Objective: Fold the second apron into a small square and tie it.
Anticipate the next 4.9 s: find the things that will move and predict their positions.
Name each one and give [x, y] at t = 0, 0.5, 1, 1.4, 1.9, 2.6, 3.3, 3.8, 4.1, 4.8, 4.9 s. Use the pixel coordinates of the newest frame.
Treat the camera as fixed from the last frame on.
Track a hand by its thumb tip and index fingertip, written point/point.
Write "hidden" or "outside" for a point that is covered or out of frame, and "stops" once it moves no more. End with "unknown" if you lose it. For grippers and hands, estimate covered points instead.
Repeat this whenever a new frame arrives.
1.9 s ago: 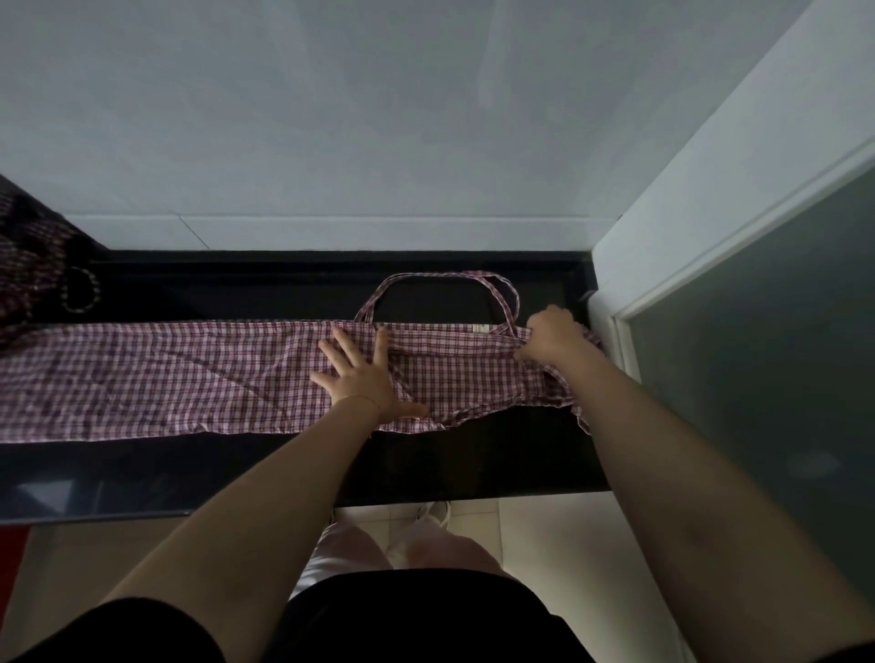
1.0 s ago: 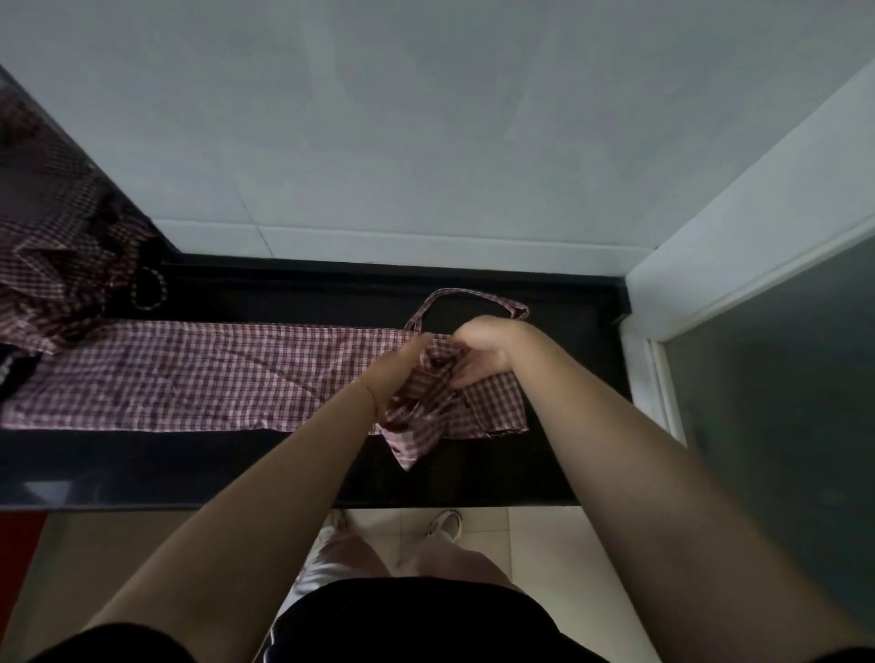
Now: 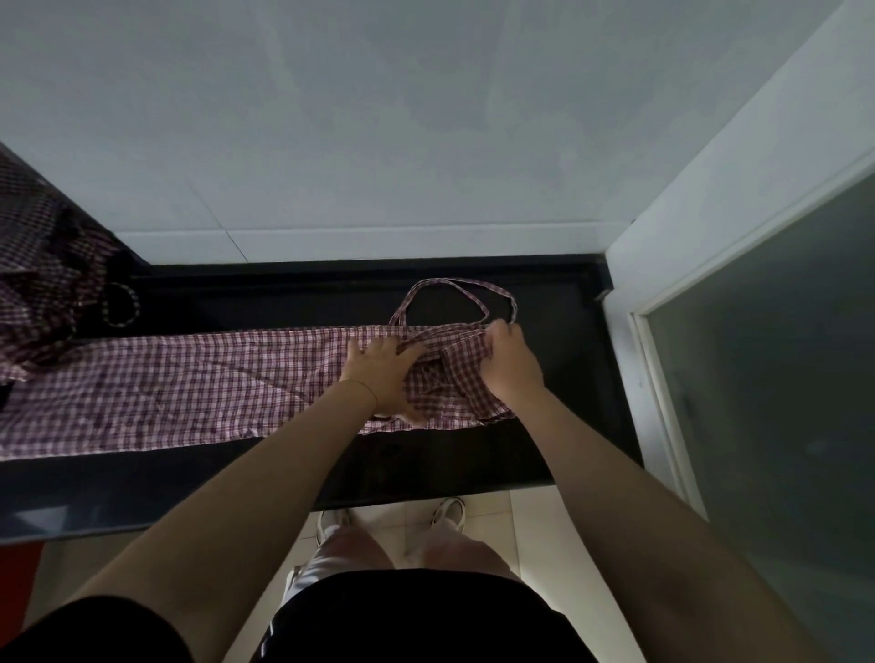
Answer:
pink plaid apron: [267, 383] [279, 380] [302, 372] [311, 368] [288, 382] [262, 388] [265, 391] [272, 392] [275, 391] [290, 382] [293, 379]
left hand: [424, 418]/[420, 346] [457, 349]/[448, 316] [500, 337]/[482, 312] [485, 329]/[486, 314] [488, 376]/[456, 362] [407, 351]/[394, 374] [349, 351]/[350, 367] [449, 374]/[427, 334] [439, 334]/[426, 337] [456, 312]/[460, 319] [476, 298]/[480, 307]
right hand: [490, 353]/[485, 339] [476, 340]/[470, 337] [500, 367]/[501, 357] [499, 373]/[515, 374] [495, 411]/[504, 400] [494, 405]/[503, 392] [468, 376]/[473, 329] [513, 321]/[522, 322] [504, 308]/[505, 314] [483, 322]/[476, 335] [482, 292]/[469, 313]

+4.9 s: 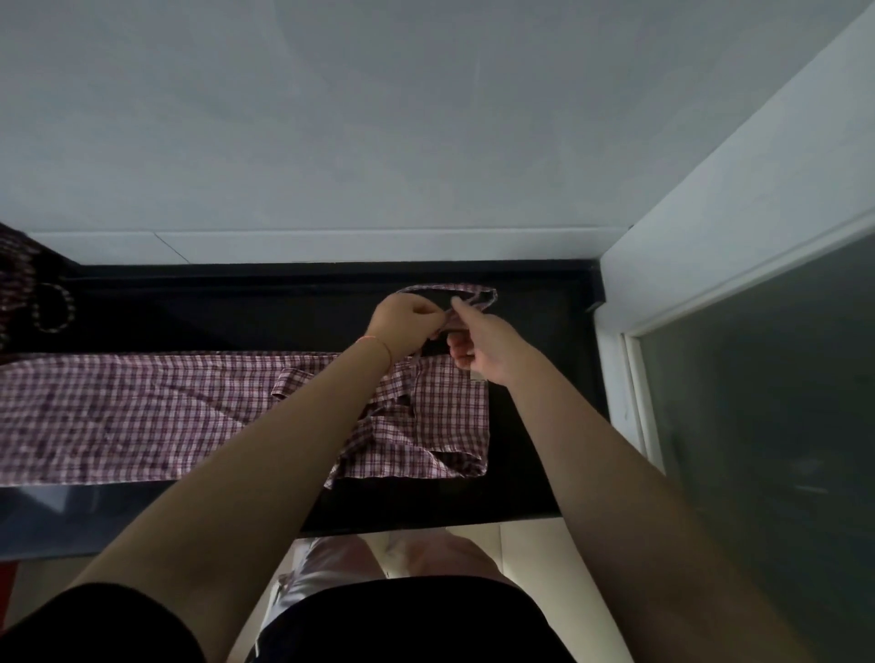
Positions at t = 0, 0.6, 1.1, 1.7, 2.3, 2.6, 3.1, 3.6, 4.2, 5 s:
pink plaid apron: [226, 407] [215, 419] [222, 418] [249, 416] [242, 420] [247, 419] [295, 399] [326, 401] [306, 401] [250, 411]
left hand: [443, 314]/[448, 324] [437, 404]/[429, 369] [396, 445]/[383, 376] [349, 425]/[374, 366] [349, 393]/[370, 385] [397, 408]/[392, 363] [433, 404]/[423, 354] [247, 410]/[233, 366] [105, 397]/[82, 381] [66, 385]/[78, 400]
right hand: [451, 307]/[436, 330] [504, 315]/[498, 315] [433, 400]/[445, 365] [413, 408]/[443, 365] [410, 409]/[441, 362] [419, 406]/[444, 362] [470, 397]/[491, 357] [373, 376]/[390, 336] [218, 415]/[227, 366] [54, 406]/[105, 393]

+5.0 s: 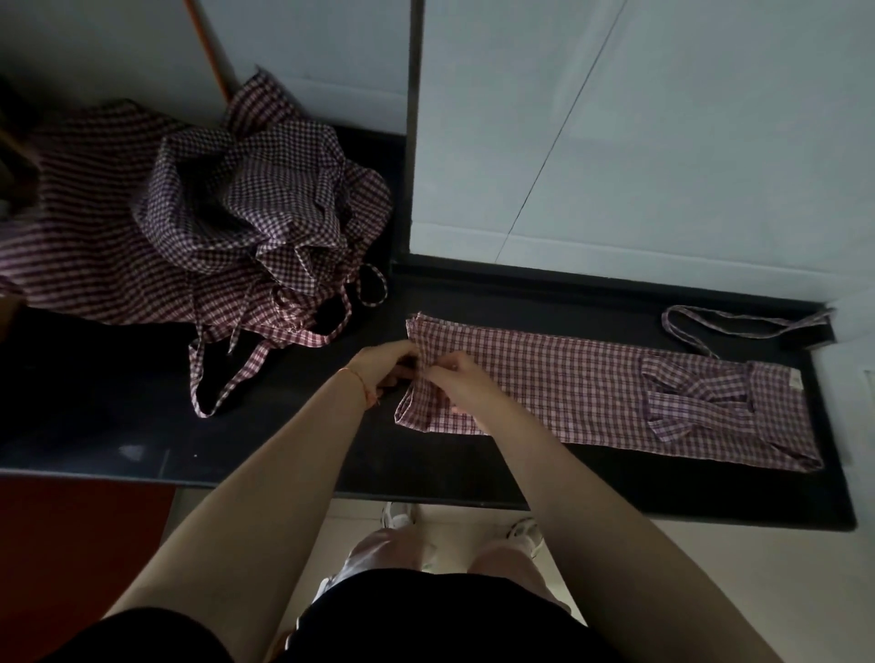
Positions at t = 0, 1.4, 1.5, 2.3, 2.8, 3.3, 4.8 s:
pink plaid apron: [602, 392] [682, 412] [677, 411] [682, 400] [690, 406] [676, 392] [695, 400]
left hand: [421, 352]/[423, 365] [687, 393]/[679, 354] [680, 395]/[670, 356] [679, 392]/[651, 354] [637, 356]/[628, 351] [677, 374]/[678, 342] [692, 411]/[690, 386]
right hand: [420, 367]/[433, 363] [779, 405]/[768, 414] [769, 408]/[758, 415] [717, 400]/[722, 377] [713, 400]/[723, 368] [705, 403]/[724, 370] [706, 465]/[712, 411]

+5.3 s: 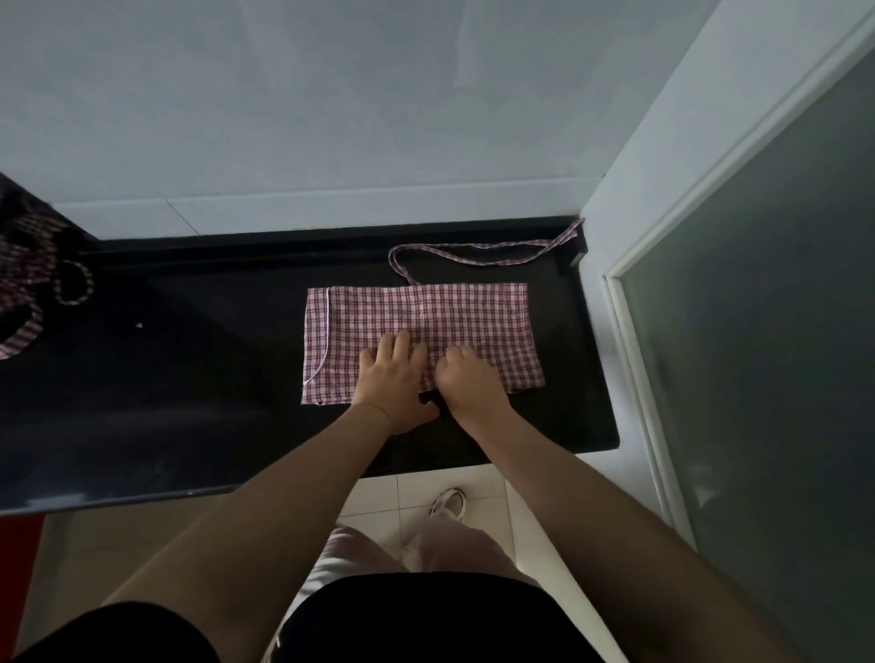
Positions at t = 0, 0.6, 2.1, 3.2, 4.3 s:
pink plaid apron: [421, 339] [405, 340] [394, 347] [392, 343] [384, 349]
left hand: [436, 403]/[421, 349] [356, 378]/[371, 349] [393, 351]/[387, 313] [475, 353]/[474, 333] [454, 329]/[454, 338]
right hand: [446, 375]/[446, 372] [461, 367]/[458, 355] [405, 347]/[409, 316] [492, 354]/[503, 356] [439, 378]/[468, 359]

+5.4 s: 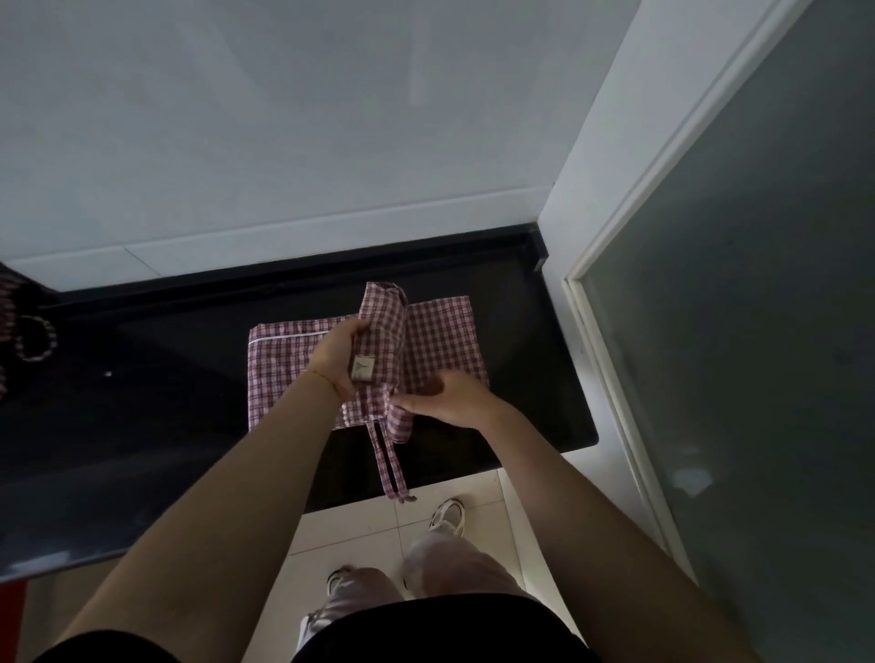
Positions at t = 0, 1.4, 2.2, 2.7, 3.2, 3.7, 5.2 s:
pink plaid apron: [372, 358] [358, 369] [364, 364] [367, 368] [365, 370] [368, 361] [322, 351]
left hand: [374, 326]/[384, 334] [396, 353]/[405, 364] [421, 389]/[422, 389] [360, 382]/[330, 348] [382, 401]/[348, 352] [371, 373]/[337, 332] [296, 338]/[279, 305]
right hand: [393, 396]/[419, 399] [390, 388]/[393, 400] [418, 400]/[423, 405] [411, 392]/[414, 397] [445, 396]/[440, 398] [378, 371]/[380, 339] [336, 323]/[341, 320]

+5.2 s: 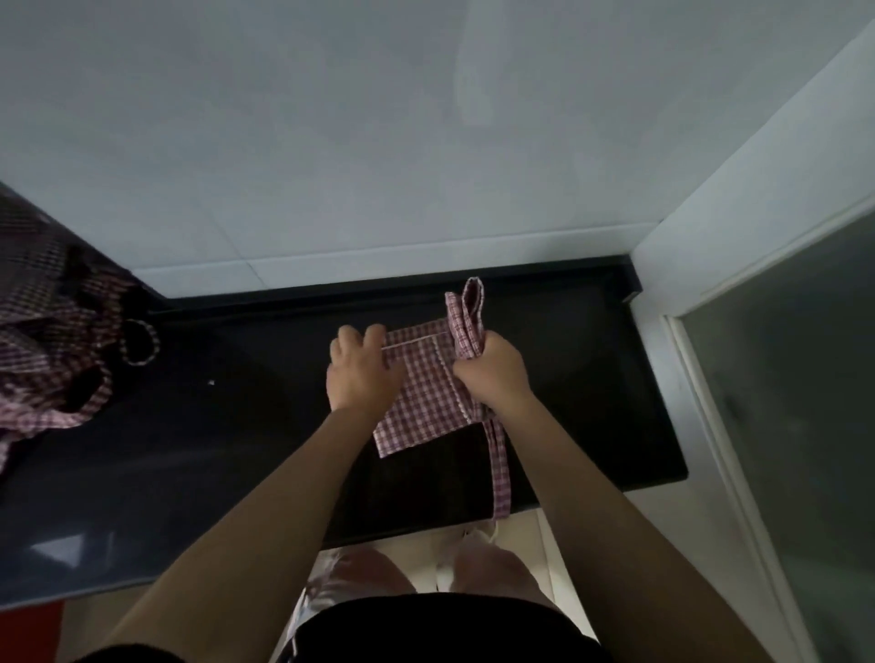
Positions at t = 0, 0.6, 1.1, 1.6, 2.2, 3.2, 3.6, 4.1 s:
pink plaid apron: [431, 376] [410, 380] [412, 385] [416, 386] [424, 378] [403, 378] [407, 378] [442, 370]
left hand: [402, 361]/[383, 326] [359, 381]/[351, 348] [354, 381]/[352, 365] [419, 388]/[410, 346] [448, 425]/[410, 336] [377, 381]/[394, 338] [369, 415]/[387, 361] [440, 383]/[436, 350]
right hand: [452, 352]/[455, 347] [354, 407]/[372, 388] [426, 381]/[426, 343] [426, 381]/[444, 343] [429, 387]/[443, 362] [394, 438]/[400, 402] [433, 409]/[435, 387] [445, 373]/[445, 358]

